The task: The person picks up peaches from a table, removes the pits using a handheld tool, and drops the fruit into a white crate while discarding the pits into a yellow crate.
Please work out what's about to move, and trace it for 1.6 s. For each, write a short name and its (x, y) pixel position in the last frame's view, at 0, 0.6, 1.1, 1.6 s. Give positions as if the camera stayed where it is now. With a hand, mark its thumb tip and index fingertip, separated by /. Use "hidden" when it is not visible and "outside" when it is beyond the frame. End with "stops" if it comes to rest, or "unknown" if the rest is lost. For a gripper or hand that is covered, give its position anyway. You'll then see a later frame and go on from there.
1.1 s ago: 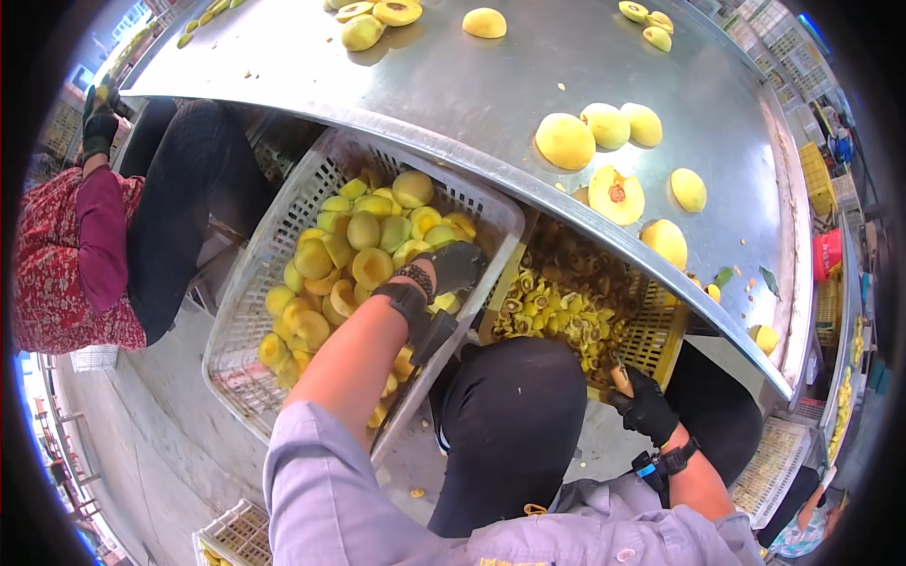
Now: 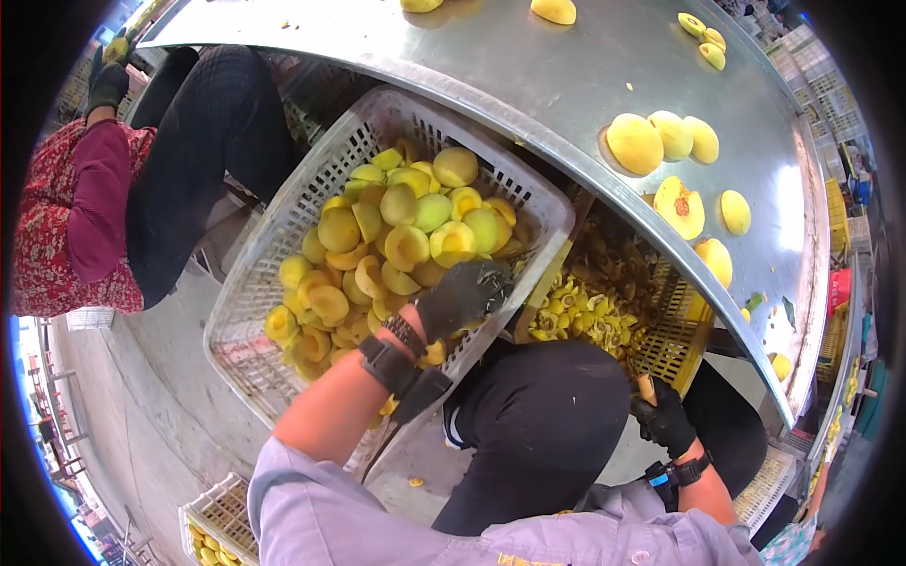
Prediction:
pile of pitted peach halves: (385, 248) (385, 248) (397, 252) (404, 236)
left hand: (495, 298)/(507, 281) (600, 267)/(613, 247) (441, 252)/(453, 209) (421, 254)/(403, 216)

